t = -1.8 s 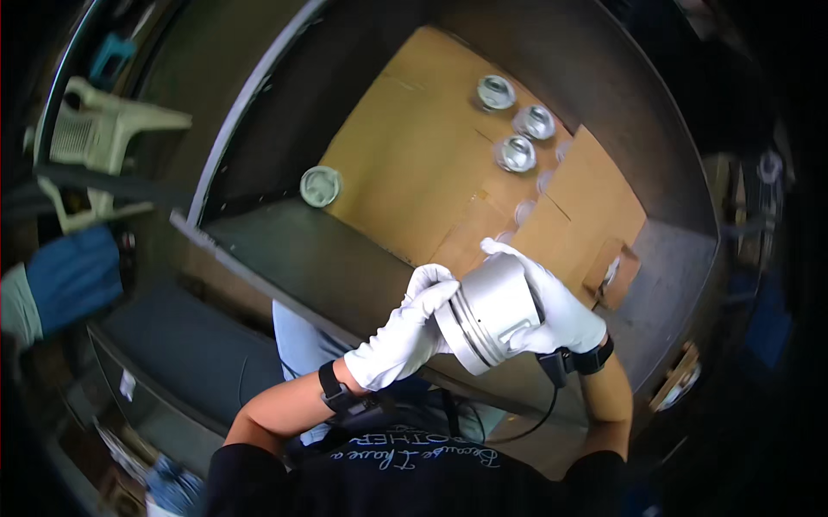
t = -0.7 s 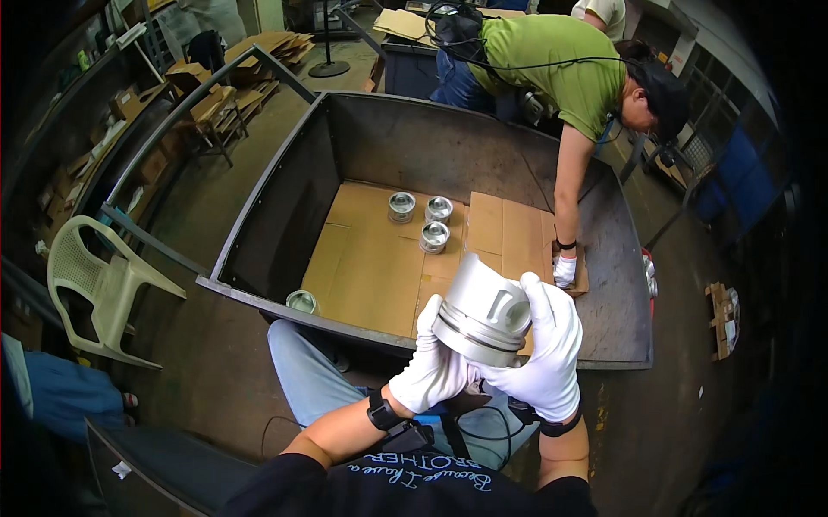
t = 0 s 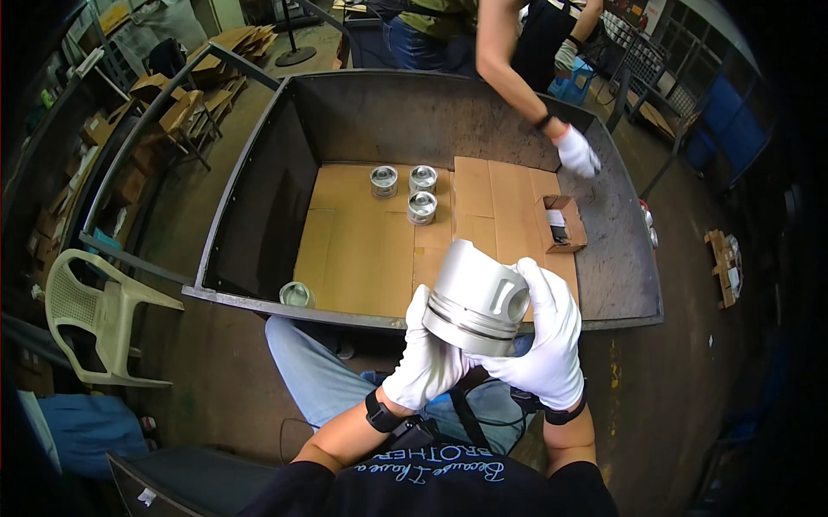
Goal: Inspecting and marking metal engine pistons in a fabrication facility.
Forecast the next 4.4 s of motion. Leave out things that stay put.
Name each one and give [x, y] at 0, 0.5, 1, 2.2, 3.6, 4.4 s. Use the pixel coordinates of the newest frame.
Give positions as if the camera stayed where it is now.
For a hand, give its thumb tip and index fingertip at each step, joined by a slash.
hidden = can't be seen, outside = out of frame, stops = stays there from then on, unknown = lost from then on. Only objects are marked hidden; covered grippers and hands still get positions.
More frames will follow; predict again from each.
silver engine piston: [476, 299] [463, 305] [475, 304] [444, 319] [430, 313] [428, 313]
left hand: [416, 285]/[477, 280] [413, 295]/[455, 284] [417, 294]/[445, 276] [414, 284]/[447, 278] [414, 300]/[440, 290] [415, 302]/[435, 292]
right hand: [482, 343]/[530, 263] [476, 350]/[523, 270] [486, 331]/[536, 271] [464, 346]/[503, 283] [459, 343]/[492, 273] [508, 327]/[505, 295]

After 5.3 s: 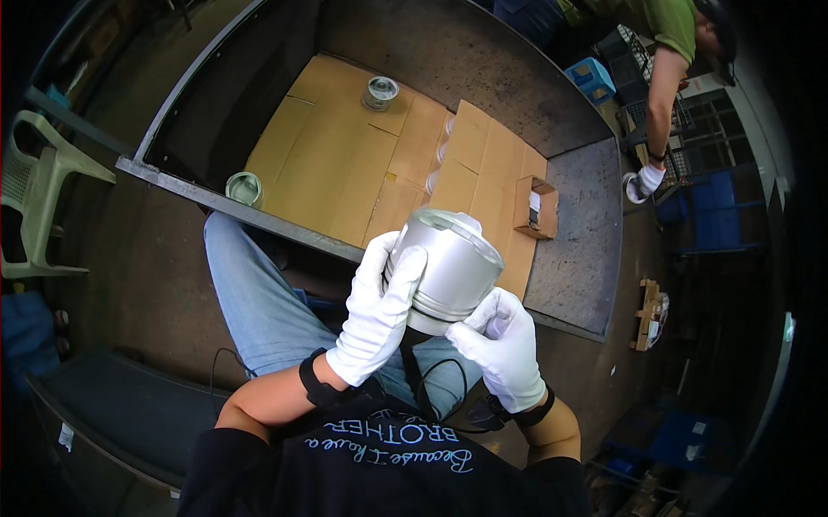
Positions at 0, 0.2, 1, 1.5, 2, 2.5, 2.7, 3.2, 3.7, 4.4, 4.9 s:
silver engine piston: [442, 270] [438, 270] [439, 258] [413, 148] [414, 121] stops
silver engine piston: [243, 189] [243, 189] [243, 189] [243, 189] [243, 189] [247, 205] [286, 189] [413, 155] [510, 222] [581, 293] [557, 245]
left hand: [417, 253]/[414, 239] [406, 251]/[408, 239] [403, 223]/[434, 231] [245, 175]/[247, 145] [263, 211]/[258, 185] [265, 211]/[259, 188] [260, 211]/[256, 186] [243, 192]/[248, 179] [348, 208]/[349, 193] [577, 235]/[574, 269] [569, 230]/[543, 206]
right hand: [447, 330]/[476, 325] [445, 328]/[473, 324] [455, 262]/[452, 240] [416, 152]/[413, 148] [399, 147]/[406, 128] [257, 204]/[259, 195] [293, 186]/[288, 185] [415, 151]/[403, 152] [503, 184]/[487, 179] [549, 263]/[533, 244] [524, 231]/[507, 220]

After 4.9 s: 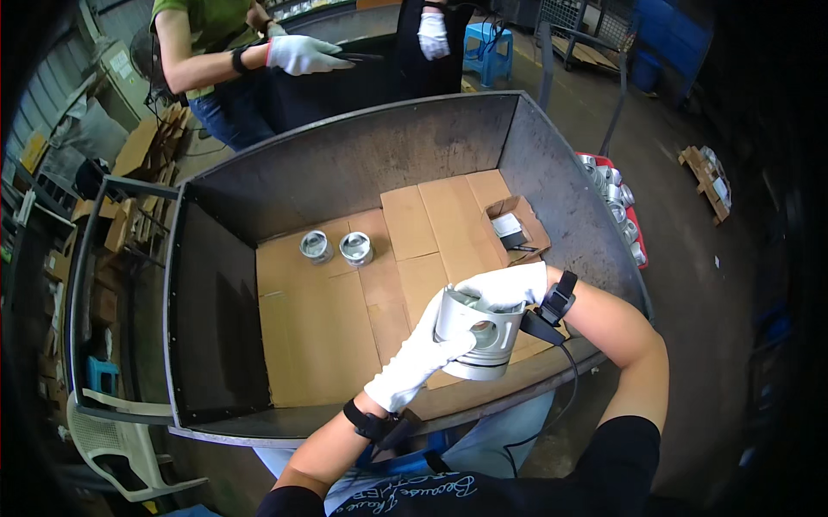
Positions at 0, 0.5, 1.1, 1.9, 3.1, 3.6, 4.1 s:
silver engine piston: [477, 333] [417, 318] [390, 302] [385, 302] [386, 312] [400, 321] [394, 316]
black pen-shaped marking tool: [358, 57] [358, 57] [382, 194] [296, 446] [455, 448] [396, 428] [366, 451]
left hand: [465, 326]/[454, 292] [412, 322]/[412, 296] [364, 301]/[385, 290] [356, 282]/[399, 269] [381, 298]/[366, 282] [406, 304]/[383, 288] [396, 297]/[382, 285]
right hand: [467, 314]/[448, 313] [501, 265]/[512, 244] [413, 218]/[424, 196] [469, 373]/[461, 353] [505, 425]/[503, 391] [450, 377]/[456, 366] [447, 409]/[451, 399]

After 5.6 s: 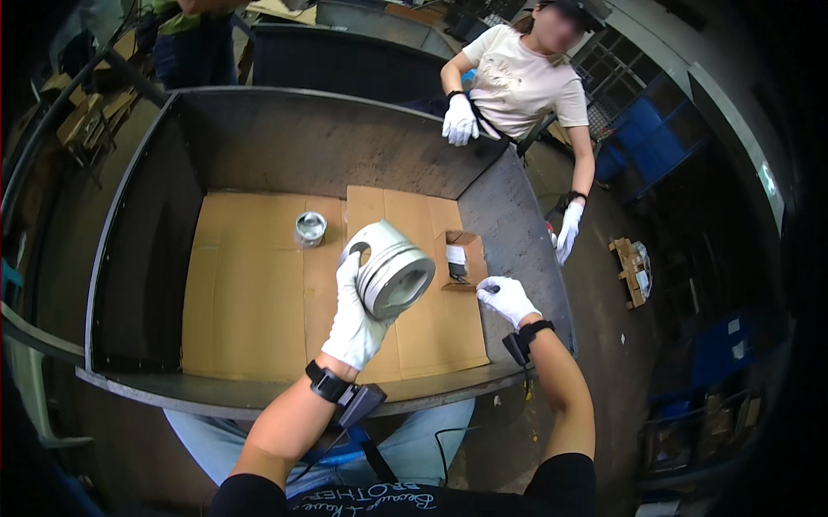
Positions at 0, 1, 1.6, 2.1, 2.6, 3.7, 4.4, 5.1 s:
silver engine piston: [388, 270] [505, 397] [462, 459] [405, 448] [411, 453] [469, 456] [557, 316] [549, 303]
left hand: [351, 254]/[379, 250] [412, 286]/[426, 305] [439, 360]/[435, 353] [399, 399]/[381, 380] [389, 391]/[378, 363] [438, 410]/[414, 392] [463, 377]/[436, 369] [457, 382]/[431, 372]
right hand: [481, 292]/[479, 282] [563, 397]/[547, 384] [502, 460]/[485, 459] [435, 455]/[424, 448] [429, 455]/[426, 464] [492, 446]/[484, 453] [557, 316]/[559, 319] [500, 364]/[501, 357]

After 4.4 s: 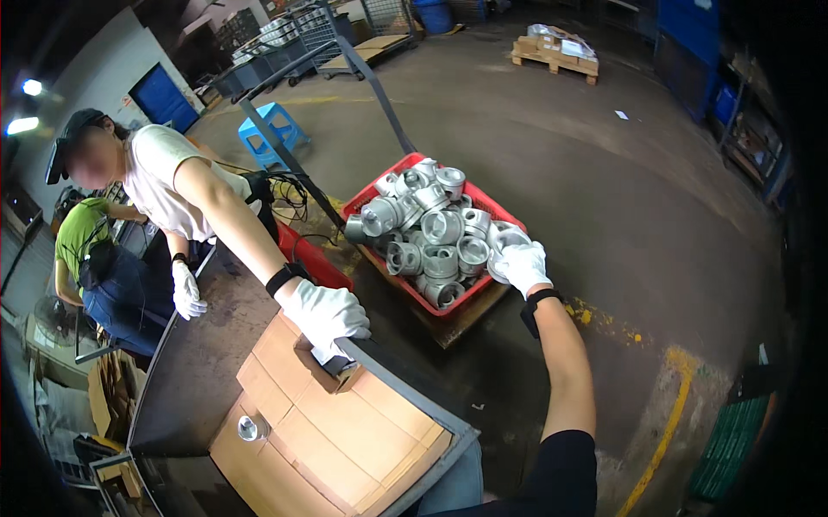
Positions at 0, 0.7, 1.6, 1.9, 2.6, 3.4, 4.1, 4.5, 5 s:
silver engine piston: [508, 246] [491, 237] [497, 254] [496, 256] [496, 256] hidden hidden hidden hidden
right hand: [500, 262]/[507, 258] [503, 358]/[500, 346] [500, 276]/[494, 264] [500, 350]/[498, 346] [458, 449]/[463, 435] outside/[377, 494] [402, 506]/[394, 486] unknown

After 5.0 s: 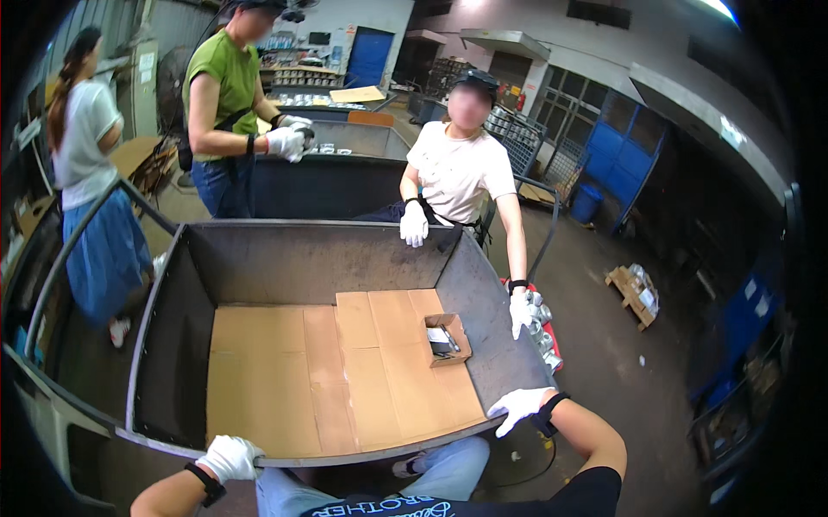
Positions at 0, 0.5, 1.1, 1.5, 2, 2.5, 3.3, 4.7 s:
small cardboard box of tools: [446, 340] [446, 340] [446, 340] [432, 352] [291, 402] [280, 412] [280, 412] hidden
flat cardboard sheet: [414, 390] [414, 390] [414, 390] [414, 390] [414, 390] [415, 388] [429, 364] [203, 396]
left hand: [263, 469]/[261, 459] [261, 473]/[259, 463] [253, 478]/[253, 462] [250, 482]/[255, 467] [256, 477]/[257, 463] [255, 479]/[259, 464] [265, 473]/[261, 460] [280, 462]/[264, 439]
right hand: [499, 436]/[492, 413] [647, 291]/[651, 283] [424, 351]/[424, 330] [421, 378]/[426, 381] [326, 425]/[313, 414] [366, 415]/[374, 410] [412, 370]/[422, 370] [276, 331]/[282, 335]

